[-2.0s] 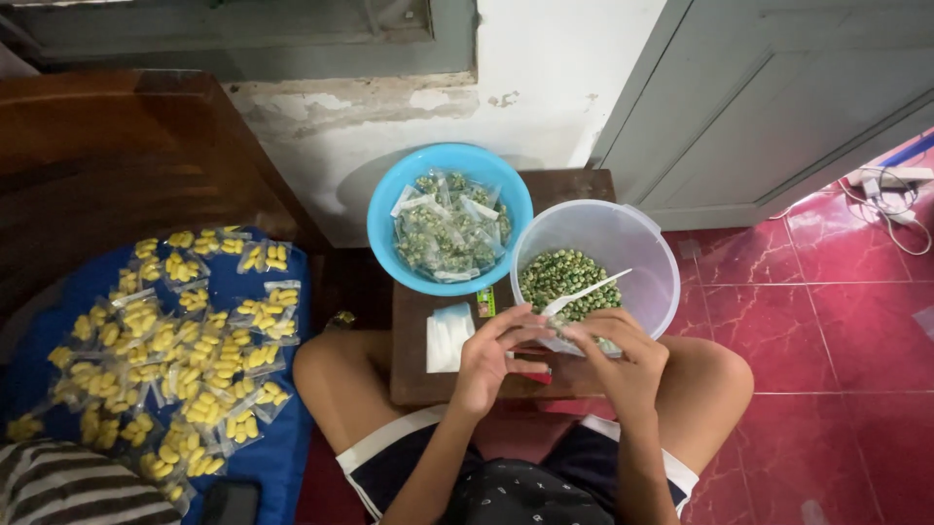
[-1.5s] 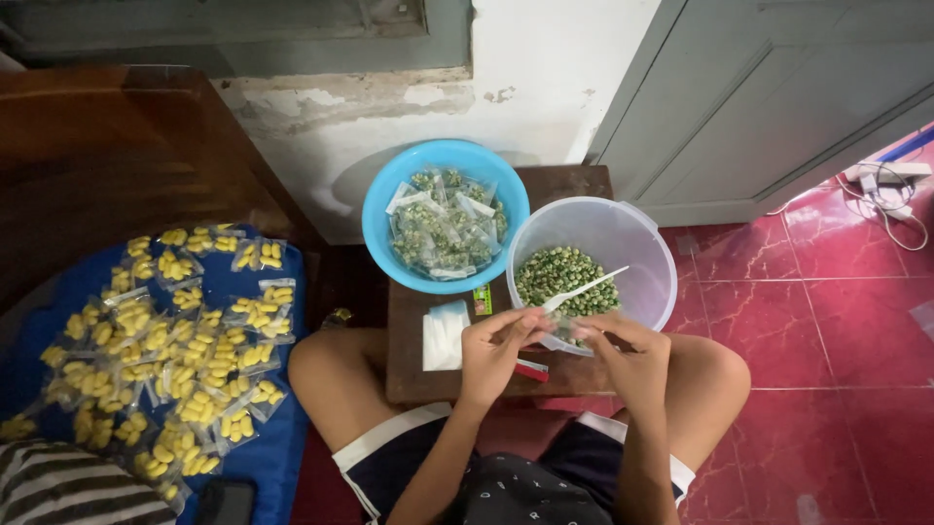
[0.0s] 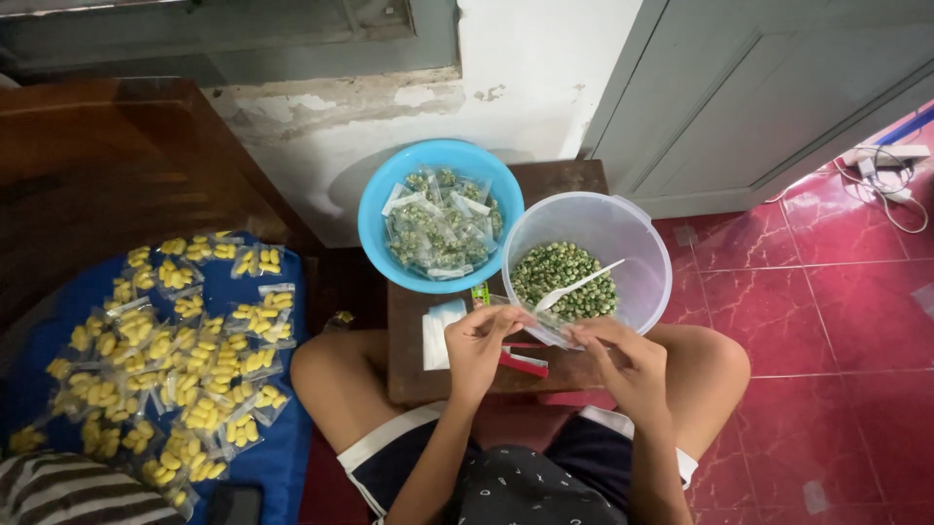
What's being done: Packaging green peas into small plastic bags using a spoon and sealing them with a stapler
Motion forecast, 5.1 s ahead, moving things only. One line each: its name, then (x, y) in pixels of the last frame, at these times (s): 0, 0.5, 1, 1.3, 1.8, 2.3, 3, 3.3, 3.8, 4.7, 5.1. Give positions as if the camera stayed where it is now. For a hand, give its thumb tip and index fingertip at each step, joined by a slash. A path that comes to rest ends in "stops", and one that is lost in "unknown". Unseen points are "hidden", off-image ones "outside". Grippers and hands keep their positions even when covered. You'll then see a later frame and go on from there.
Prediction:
small clear plastic bag: (550, 325) (542, 327) (548, 323) (545, 330) (546, 344) (548, 352) (549, 353) (559, 358) (540, 359) (514, 328) (511, 325)
left hand: (512, 310)/(518, 310) (518, 312)/(527, 313) (517, 315)/(528, 311) (517, 321)/(527, 312) (520, 351)/(527, 325) (526, 356)/(528, 329) (507, 344)/(514, 325) (500, 356)/(498, 316) (525, 365)/(532, 336) (490, 331)/(499, 316) (482, 329)/(495, 313)
right hand: (578, 338)/(573, 332) (564, 328)/(573, 324) (564, 318)/(561, 321) (561, 334)/(549, 324) (554, 360)/(556, 335) (553, 365)/(551, 338) (574, 361)/(576, 335) (590, 368)/(590, 340) (559, 369)/(553, 344) (587, 304)/(576, 292) (564, 292)/(573, 278)

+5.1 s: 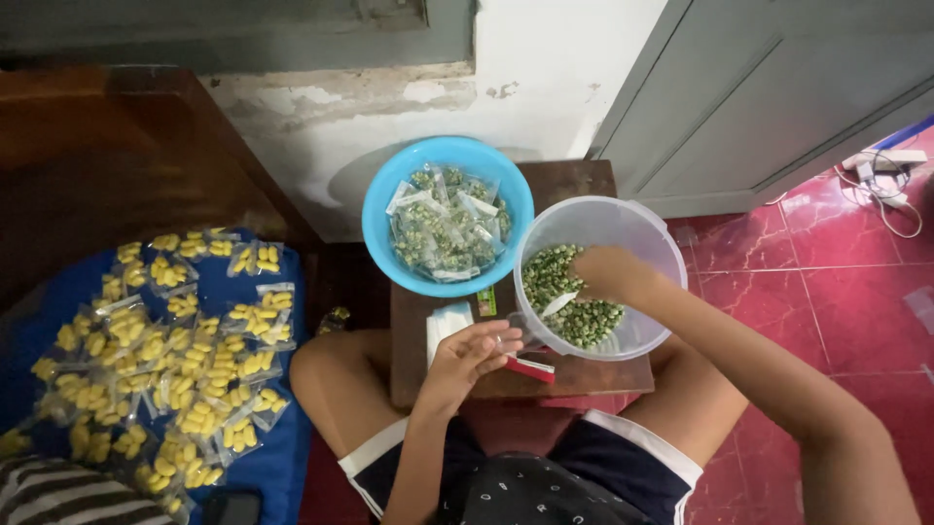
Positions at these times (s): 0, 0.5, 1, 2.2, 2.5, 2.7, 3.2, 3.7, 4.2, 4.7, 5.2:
small clear plastic bag: (524, 334) (508, 315) (506, 318) (503, 320) (511, 321) (517, 321) (521, 328) (516, 330) (481, 325) (471, 322) (484, 327)
white plastic spoon: (571, 296) (574, 289) (572, 263) (575, 262) (598, 262) (614, 265) (608, 292) (574, 294) (608, 251) (591, 263) (578, 254)
left hand: (495, 337)/(507, 321) (478, 327)/(489, 311) (476, 329)/(488, 314) (477, 335)/(485, 315) (489, 337)/(492, 308) (499, 339)/(499, 307) (511, 344)/(513, 312) (504, 341)/(513, 315) (468, 332)/(490, 312) (457, 334)/(476, 312) (460, 341)/(480, 319)
right hand: (573, 297)/(583, 282) (585, 290)/(587, 289) (569, 272)/(582, 270) (572, 269)/(565, 254) (605, 267)/(590, 257) (627, 266)/(603, 254) (623, 291)/(590, 282) (586, 296)/(605, 295) (659, 260)/(643, 257) (601, 258)/(611, 260) (594, 255)/(596, 257)

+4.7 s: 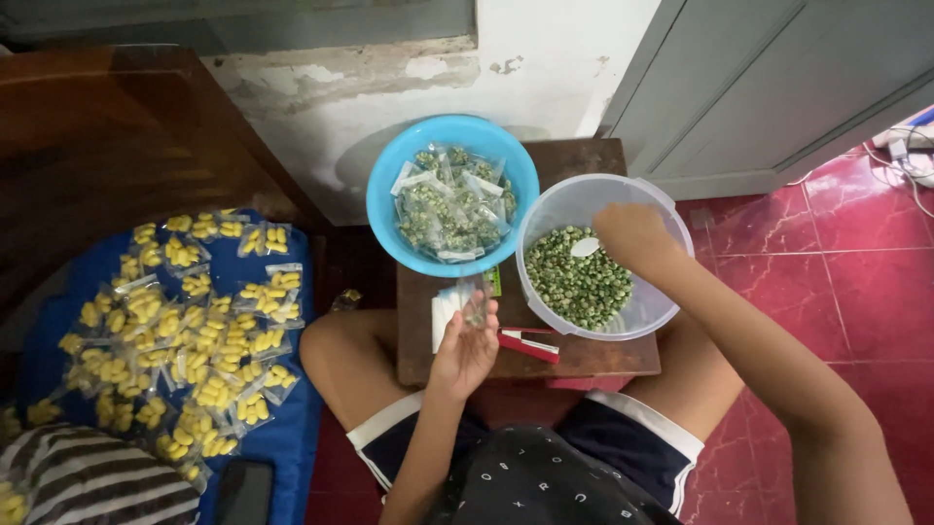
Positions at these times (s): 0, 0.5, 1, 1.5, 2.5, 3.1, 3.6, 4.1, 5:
small clear plastic bag: (473, 302) (486, 308) (491, 313) (482, 310) (501, 303) (508, 297) (482, 301) (483, 295) (464, 295)
white plastic spoon: (597, 244) (587, 230) (579, 231) (582, 231) (601, 269) (549, 316) (564, 247) (580, 266) (582, 269)
left hand: (459, 314)/(478, 292) (462, 320)/(483, 300) (467, 323)/(487, 303) (462, 322)/(481, 302) (487, 318)/(496, 290) (494, 316)/(508, 290) (461, 313)/(480, 292) (460, 304)/(475, 278) (445, 308)/(458, 280)
right hand: (607, 239)/(618, 240) (600, 236)/(602, 237) (597, 238)/(600, 242) (596, 236)/(590, 235) (646, 267)/(630, 249) (613, 272)/(595, 271) (655, 245)/(653, 230) (611, 272)/(599, 268) (599, 284)/(585, 284)

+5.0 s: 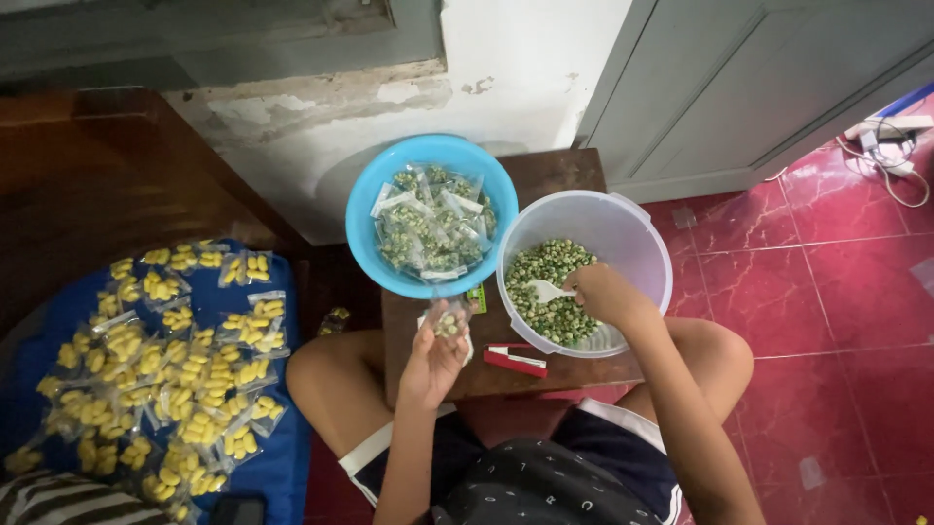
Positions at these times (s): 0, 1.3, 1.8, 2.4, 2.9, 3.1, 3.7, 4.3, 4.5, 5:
small clear plastic bag: (450, 316) (476, 308) (480, 313) (485, 313) (476, 312) (482, 309) (515, 302) (528, 312) (534, 314) (534, 331)
white plastic spoon: (562, 293) (548, 271) (556, 293) (503, 337) (543, 286) (545, 319) stops
left hand: (431, 330)/(443, 301) (454, 315)/(471, 297) (462, 320)/(475, 298) (465, 321)/(485, 301) (459, 318)/(480, 307) (465, 315)/(482, 307) (496, 308)/(503, 306) (502, 326)/(502, 315) (522, 338)/(509, 306) (534, 345)/(529, 327)
right hand: (584, 297)/(571, 297) (570, 272)/(563, 263) (605, 285)/(597, 268) (598, 304)/(578, 287) (587, 280)/(573, 269) (565, 275)/(563, 262) (530, 318)/(527, 301) (556, 318)/(554, 316) (555, 325)/(555, 322) (535, 345)/(541, 323)

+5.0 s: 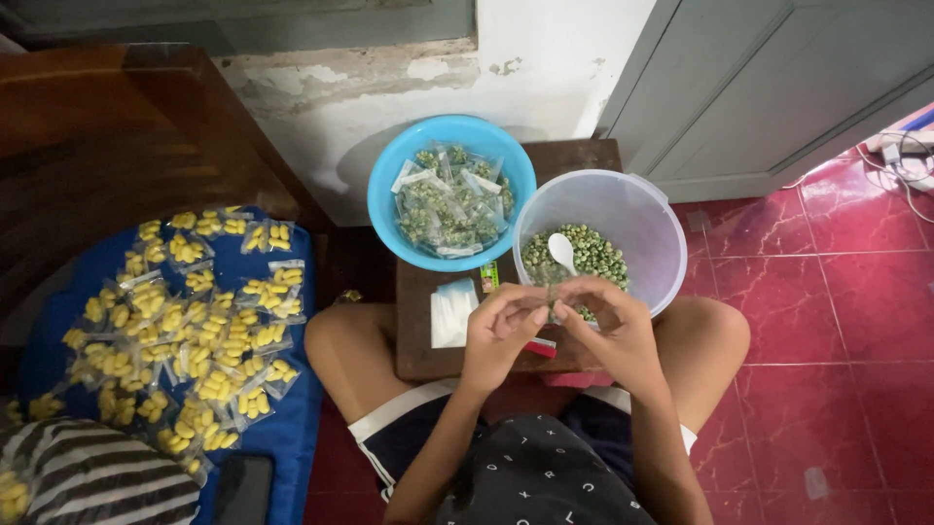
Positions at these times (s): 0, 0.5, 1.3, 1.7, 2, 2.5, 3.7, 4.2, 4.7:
small clear plastic bag: (550, 298) (555, 304) (558, 309) (557, 309) (559, 313) (562, 325) (569, 344) (566, 342) (559, 336)
left hand: (549, 311)/(545, 295) (542, 312)/(543, 303) (549, 318)/(546, 310) (548, 313)/(544, 301) (546, 313)/(543, 298) (545, 310)/(541, 288) (554, 334)/(552, 324) (550, 328)/(550, 323) (544, 332)/(544, 313)
right hand: (551, 311)/(558, 290) (559, 319)/(566, 290) (562, 318)/(571, 292) (570, 306)/(573, 297) (570, 309)/(568, 284) (578, 307)/(574, 285) (593, 330)/(589, 323) (594, 345)/(583, 335) (576, 332)/(575, 323)

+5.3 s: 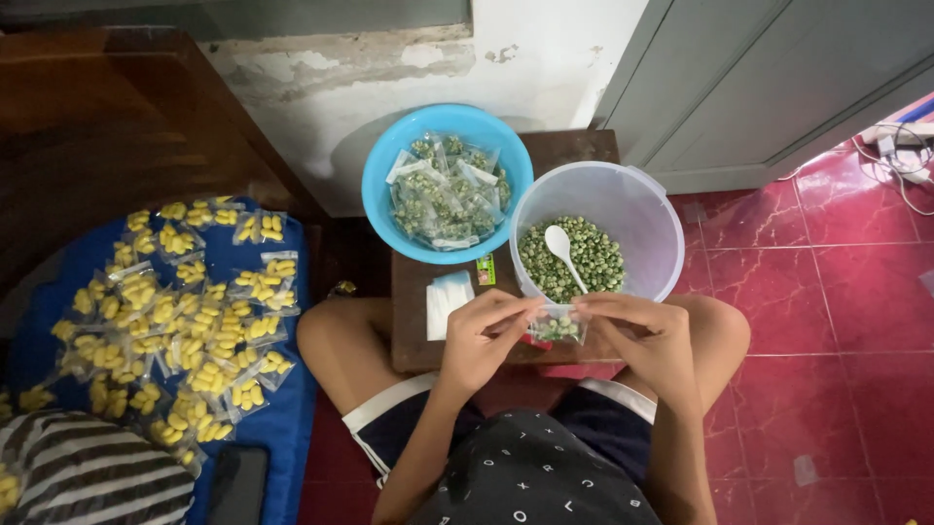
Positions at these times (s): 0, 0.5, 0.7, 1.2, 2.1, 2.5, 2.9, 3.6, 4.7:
small clear plastic bag: (556, 324) (553, 318) (555, 320) (553, 326) (499, 309) (470, 297) (476, 300) (495, 296) (564, 327)
red stapler: (536, 341) (536, 341) (536, 341) (536, 341) (536, 341) (503, 323) (505, 329) (592, 355) (630, 321)
left hand: (534, 315)/(539, 301) (532, 311)/(544, 312) (535, 317)/(545, 313) (539, 328)/(531, 308) (495, 307)/(500, 298) (465, 296)/(474, 289) (470, 300)/(476, 292) (488, 298)/(493, 286) (562, 333)/(560, 318)
right hand: (582, 318)/(575, 313) (567, 321)/(571, 314) (568, 322)/(580, 310) (568, 320)/(580, 310) (542, 344)/(549, 329) (509, 350)/(499, 331) (497, 350)/(502, 310) (609, 377)/(579, 329) (700, 326)/(607, 288)

